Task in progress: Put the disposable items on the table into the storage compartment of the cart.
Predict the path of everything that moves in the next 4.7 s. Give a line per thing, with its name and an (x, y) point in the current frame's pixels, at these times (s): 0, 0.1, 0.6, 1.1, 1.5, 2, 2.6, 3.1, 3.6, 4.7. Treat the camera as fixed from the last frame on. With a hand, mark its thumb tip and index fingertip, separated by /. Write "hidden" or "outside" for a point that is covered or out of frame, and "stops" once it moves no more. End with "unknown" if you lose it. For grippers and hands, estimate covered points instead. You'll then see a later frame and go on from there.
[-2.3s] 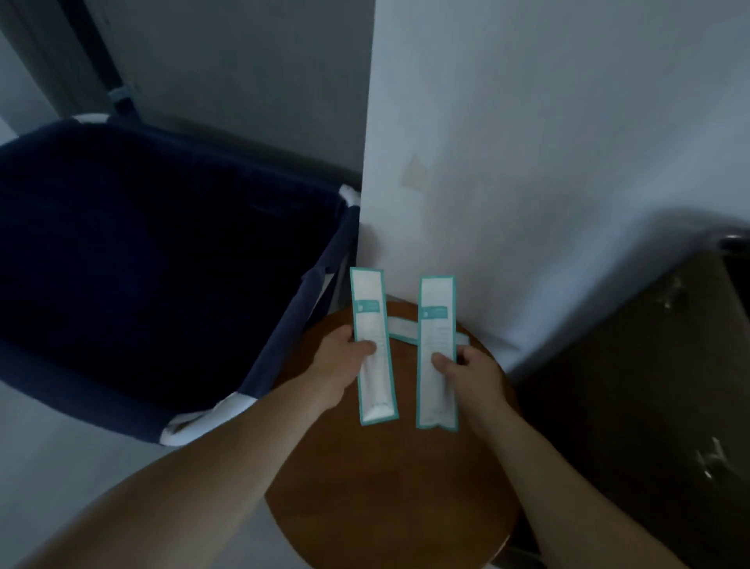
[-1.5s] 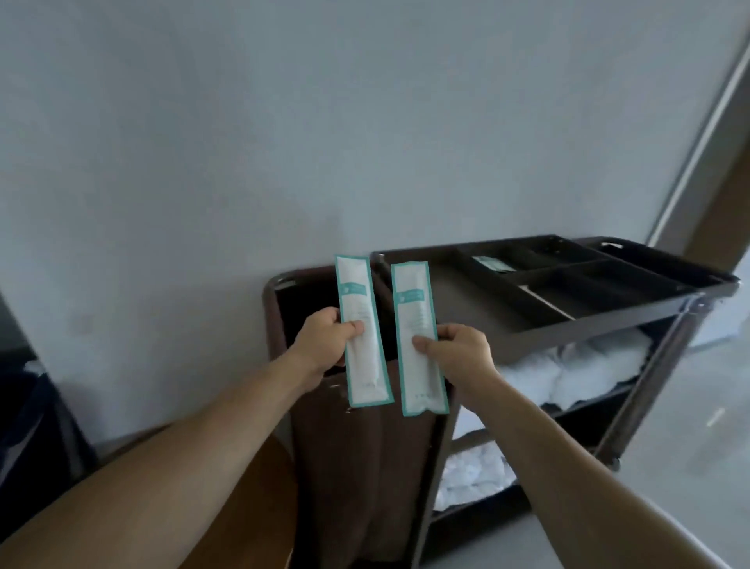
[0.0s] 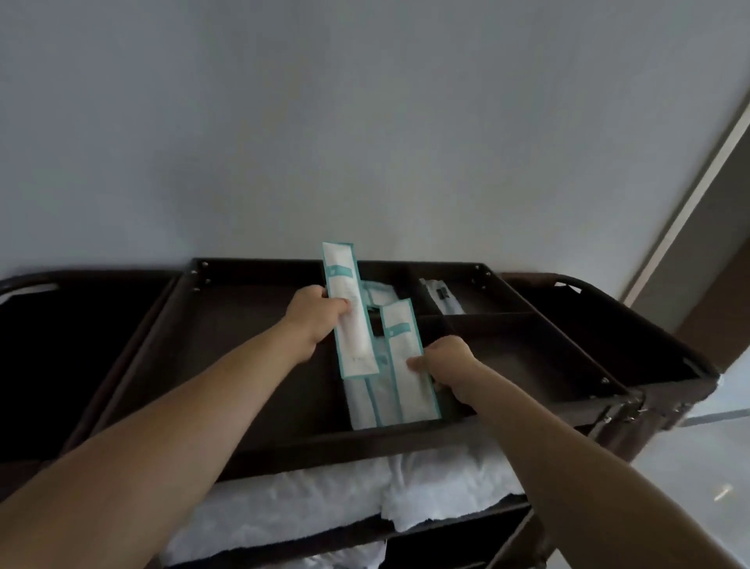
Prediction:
white toothbrush packet with teal border: (409, 361) (408, 371) (405, 381) (402, 382) (400, 383) (400, 383) (400, 383) (400, 383) hidden hidden
white toothbrush packet with teal border: (349, 310) (351, 311) (351, 325) (415, 340) (427, 368) (423, 379) (418, 386) (418, 386) hidden hidden
left hand: (350, 304)/(344, 304) (347, 305)/(340, 305) (344, 316)/(338, 316) (398, 333)/(403, 331) (378, 328)/(378, 328) (367, 323)/(366, 324) (292, 365)/(254, 337) outside outside outside
right hand: (407, 364)/(422, 367) (407, 377)/(419, 377) (407, 392)/(424, 386) (411, 343)/(416, 346) (428, 381)/(439, 379) (432, 387)/(438, 387) (339, 367)/(342, 338) outside outside outside

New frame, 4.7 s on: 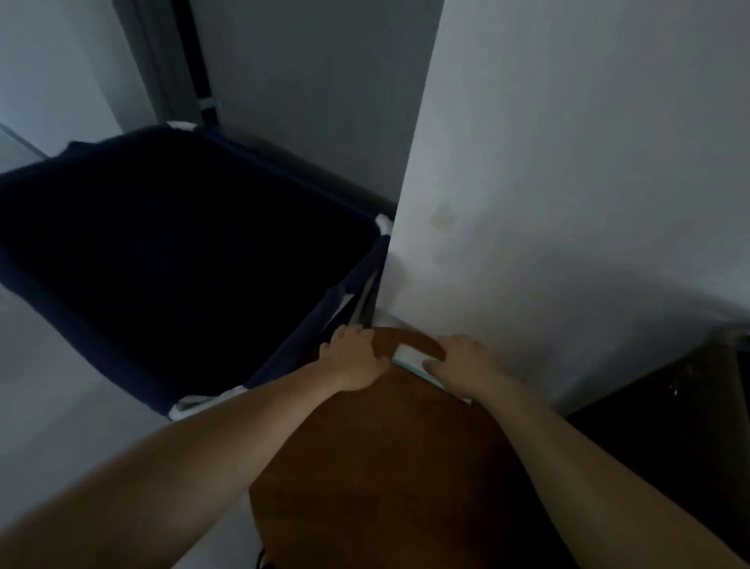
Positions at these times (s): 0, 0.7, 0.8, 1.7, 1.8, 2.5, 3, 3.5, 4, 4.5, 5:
flat white amenity packet with teal border: (430, 371) (436, 367) (433, 369) (385, 377) (382, 381) (373, 385) (415, 373) outside hidden hidden hidden
flat white amenity packet with teal border: hidden (427, 377) (427, 377) (426, 379) (424, 381) (416, 394) (462, 418) outside hidden hidden hidden
left hand: (392, 353)/(374, 326) (405, 379)/(391, 374) (406, 377)/(393, 374) (384, 370)/(388, 370) (381, 374)/(386, 374) (375, 383)/(378, 378) (416, 370)/(421, 361) outside unknown
right hand: (423, 361)/(436, 343) (446, 382)/(451, 362) (447, 382)/(446, 368) (423, 388)/(429, 379) (427, 397)/(436, 380) (415, 394)/(419, 392) (457, 425)/(463, 421) outside unknown

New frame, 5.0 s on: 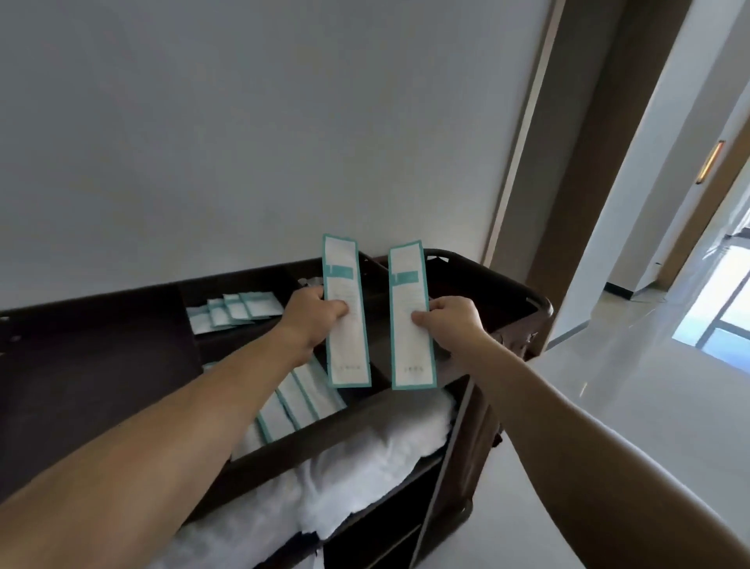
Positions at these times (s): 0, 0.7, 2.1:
flat white amenity packet with teal border: (346, 311) (321, 311) (379, 341)
flat white amenity packet with teal border: (411, 316) (362, 349) (361, 359)
left hand: (344, 308)/(346, 297) (318, 309)/(319, 299) (336, 304)/(341, 301)
right hand: (411, 313)/(416, 315) (364, 357)/(378, 357) (386, 347)/(393, 346)

